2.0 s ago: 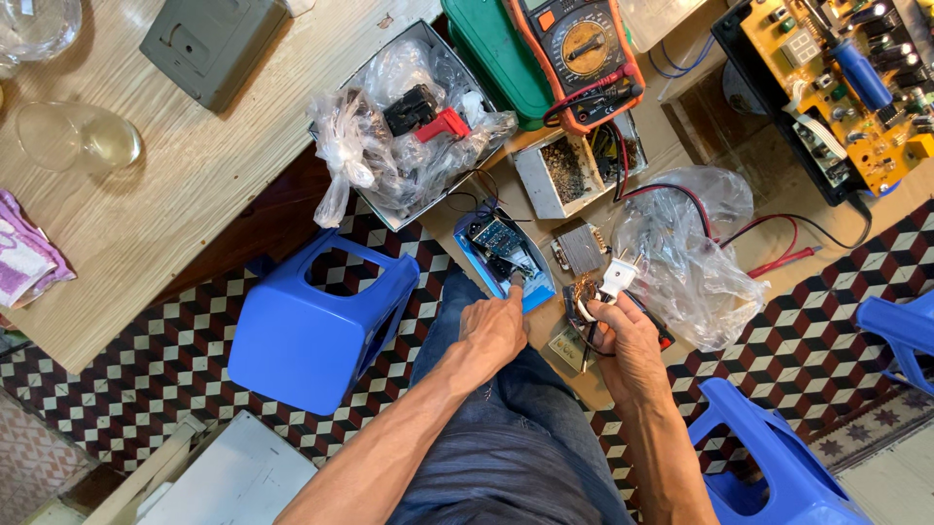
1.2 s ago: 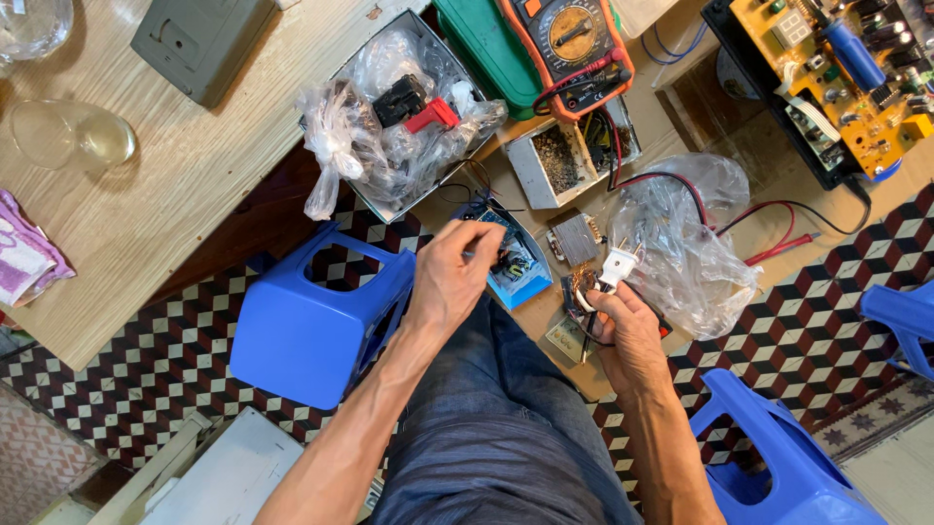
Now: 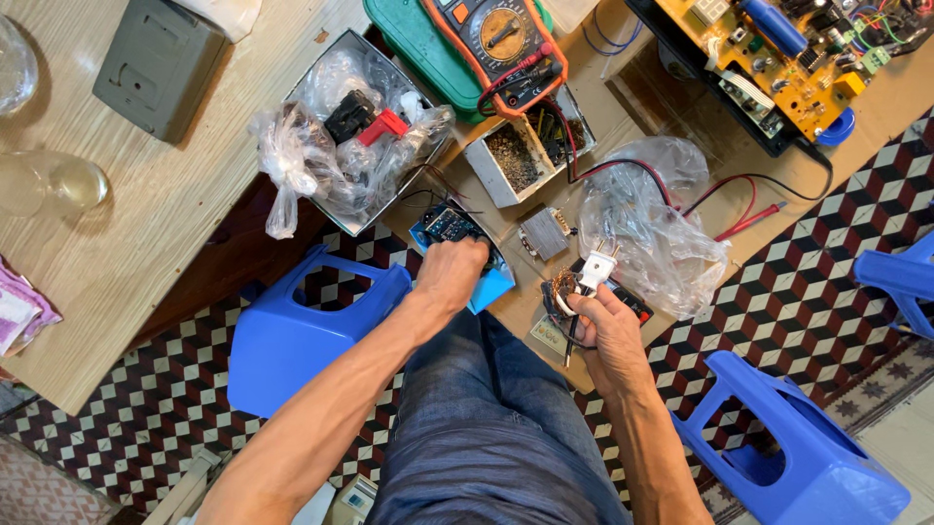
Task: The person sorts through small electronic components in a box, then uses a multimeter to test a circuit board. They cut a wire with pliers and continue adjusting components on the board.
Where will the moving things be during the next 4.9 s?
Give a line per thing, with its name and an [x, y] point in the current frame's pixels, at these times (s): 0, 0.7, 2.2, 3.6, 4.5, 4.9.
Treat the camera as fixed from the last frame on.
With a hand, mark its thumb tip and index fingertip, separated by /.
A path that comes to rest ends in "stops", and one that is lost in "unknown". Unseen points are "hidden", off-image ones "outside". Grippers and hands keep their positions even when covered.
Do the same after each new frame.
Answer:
white plug with short cord: [595, 270] [584, 265] hidden [452, 235] stops
small circuit board with yellow transformer: hidden [480, 269] [542, 311] outside outside outside
left hand: [472, 262]/[475, 260] [478, 284]/[462, 265] [522, 336]/[533, 276] outside outside outside
right hand: [575, 296]/[574, 282] [561, 298]/[558, 290] [581, 314]/[580, 274] outside outside outside

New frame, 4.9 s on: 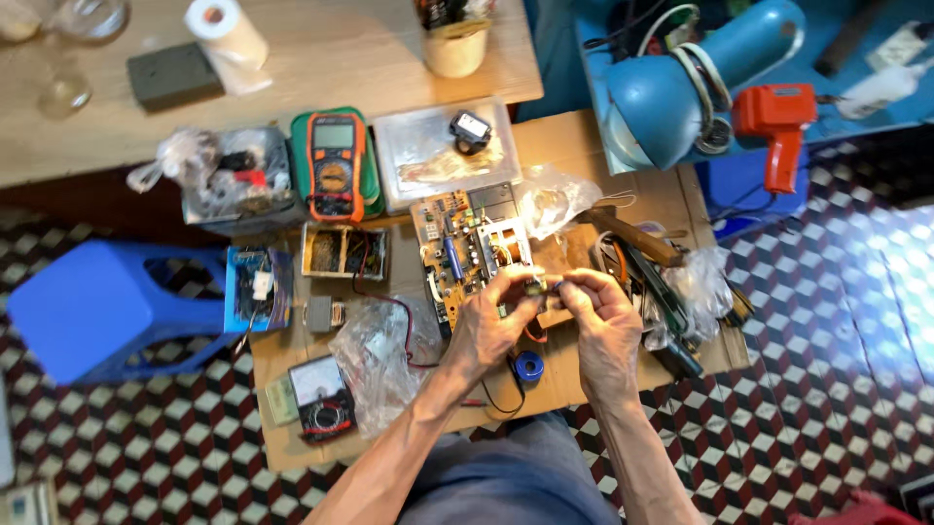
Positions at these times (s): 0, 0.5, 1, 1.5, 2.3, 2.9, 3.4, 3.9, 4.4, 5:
small circuit board with yellow transformer: [537, 287] [569, 245] [576, 229] [580, 226] [580, 232] [579, 233] [583, 230] [584, 237] [526, 311] [295, 347]
left hand: [534, 306]/[537, 280] [578, 254]/[570, 232] [583, 240]/[580, 218] [591, 235]/[586, 204] [578, 235]/[554, 191] [585, 236]/[551, 190] [587, 234]/[555, 189] [593, 249]/[571, 205] [527, 327]/[516, 313] [292, 345]/[277, 342]
right hand: [569, 287]/[567, 274] [602, 242]/[597, 232] [608, 223]/[603, 214] [595, 236]/[598, 219] [606, 235]/[589, 223] [600, 235]/[588, 222] [606, 228]/[589, 217] [605, 235]/[588, 230] [551, 303]/[535, 285] [504, 346]/[501, 332]

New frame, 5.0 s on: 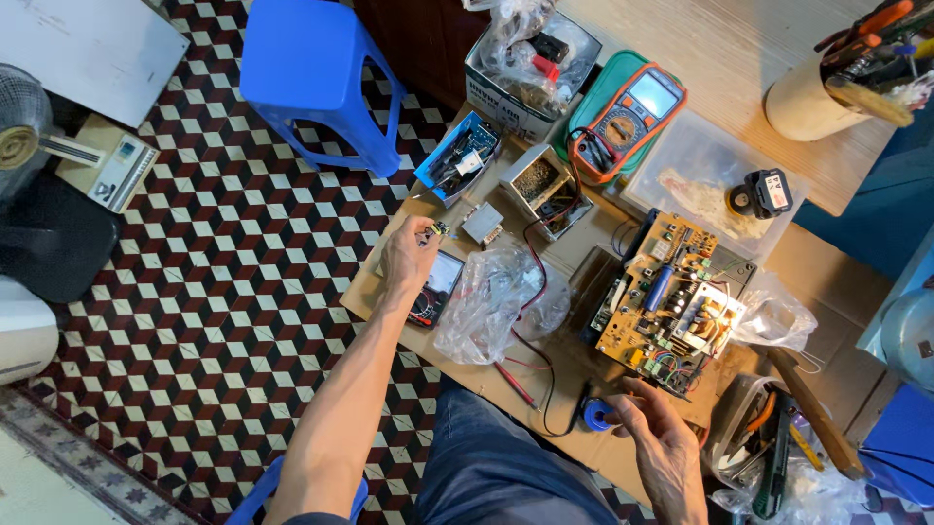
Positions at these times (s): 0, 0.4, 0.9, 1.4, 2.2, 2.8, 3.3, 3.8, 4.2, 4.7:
clear plastic bag with parts: [496, 303] [492, 300] [508, 342] [502, 312] [477, 295] [484, 308] [490, 302] [496, 308] stops
orange digital multimeter: [629, 120] [629, 120] [629, 120] [629, 120] [629, 120] [629, 120] [629, 120] [629, 120] [626, 116] [578, 119]
left hand: [438, 233]/[428, 220] [480, 274]/[468, 256] [483, 328]/[483, 325] [496, 327]/[490, 312] [445, 253]/[457, 265] [445, 273]/[456, 270] [453, 292]/[464, 282] [592, 203]/[578, 143] [621, 165]/[617, 74] [591, 165]/[558, 65]
right hand: [624, 404]/[622, 385] [572, 396]/[580, 380] [526, 410]/[539, 400] [513, 361]/[511, 365] [518, 320]/[529, 330] [535, 341]/[538, 341] [533, 345]/[535, 323] [532, 375]/[553, 334] [592, 407]/[618, 383] [676, 416]/[694, 396]

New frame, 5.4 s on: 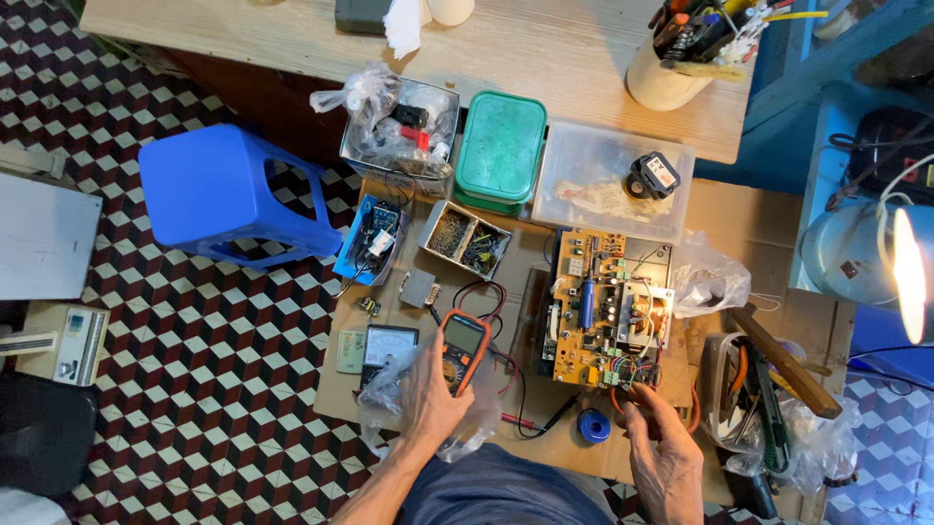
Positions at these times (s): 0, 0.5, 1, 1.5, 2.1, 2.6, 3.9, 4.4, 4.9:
large circuit board on black case: [609, 311] [609, 311] [609, 311] [609, 311] [600, 310] [612, 331] [503, 153] [498, 151] [509, 152]
left hand: [466, 389]/[433, 328] [468, 322]/[444, 272] [451, 271]/[479, 211] [452, 271]/[468, 210] [551, 290]/[543, 280] [565, 313]/[555, 305] [503, 155]/[444, 122] [477, 175]/[427, 137] [538, 279]/[533, 250]
right hand: [630, 411]/[636, 387] [600, 423]/[610, 398] [592, 449]/[605, 426] [608, 439]/[617, 420] [680, 321]/[659, 317] [676, 344]/[651, 339] [552, 157]/[543, 177] [657, 301]/[640, 303] [592, 344]/[599, 332]

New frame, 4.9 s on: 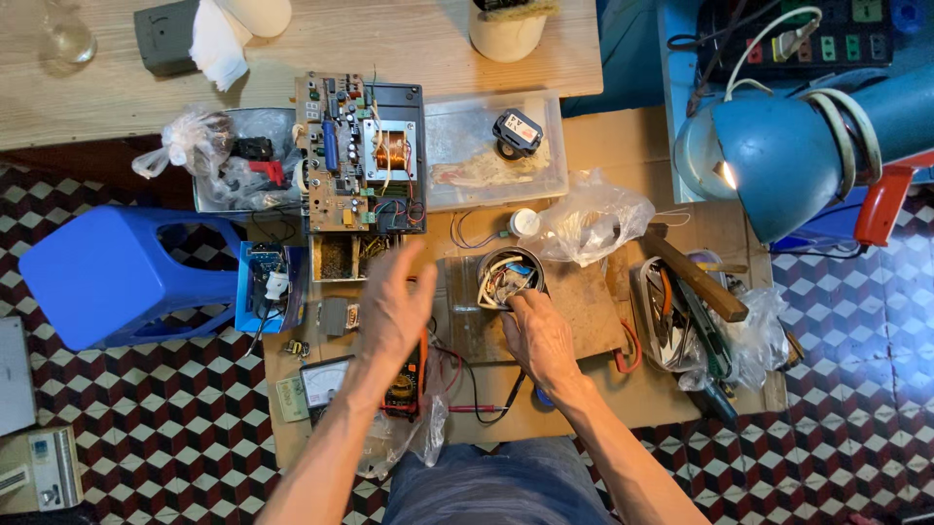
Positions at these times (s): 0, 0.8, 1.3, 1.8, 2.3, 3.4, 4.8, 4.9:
large circuit board on black case: [360, 156] [360, 156] [360, 156] [365, 154] [409, 181] [514, 284] stops
thin blue wire with green connector: [477, 232] [483, 238] [296, 210] [300, 139] [300, 184] [563, 323] [533, 234] [529, 232]
left hand: [431, 272]/[416, 245] [493, 240]/[486, 232] [298, 194]/[290, 185] [325, 129]/[320, 169] [343, 172]/[347, 179] [558, 334]/[565, 327] [485, 248]/[470, 228] [483, 246]/[470, 226]
right hand: [506, 316]/[508, 304] [520, 337]/[522, 308] [440, 155]/[441, 156] [422, 135]/[425, 155] [490, 169]/[478, 184] [588, 350]/[579, 317] [543, 236]/[545, 225] [540, 237]/[540, 227]

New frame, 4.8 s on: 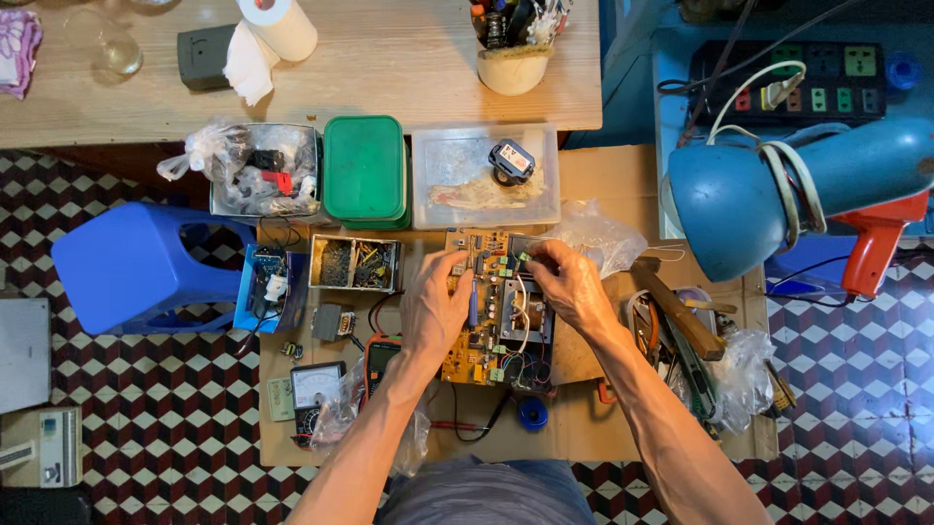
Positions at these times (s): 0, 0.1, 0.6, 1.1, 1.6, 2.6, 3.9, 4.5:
thin blue wire with green connector: [522, 261] [519, 259] [512, 264] [514, 264] [509, 266] stops
left hand: [471, 271]/[459, 250] [471, 269]/[461, 249] [491, 263]/[456, 225] [530, 272]/[514, 251] [503, 281]/[493, 275] [498, 282]/[491, 256] [497, 278]/[489, 272] [497, 280]/[496, 264]
right hand: [531, 264]/[535, 253] [528, 264]/[530, 255] [520, 269]/[522, 261] [525, 265]/[520, 261] [523, 264]/[519, 261] [522, 267]/[521, 266] stops

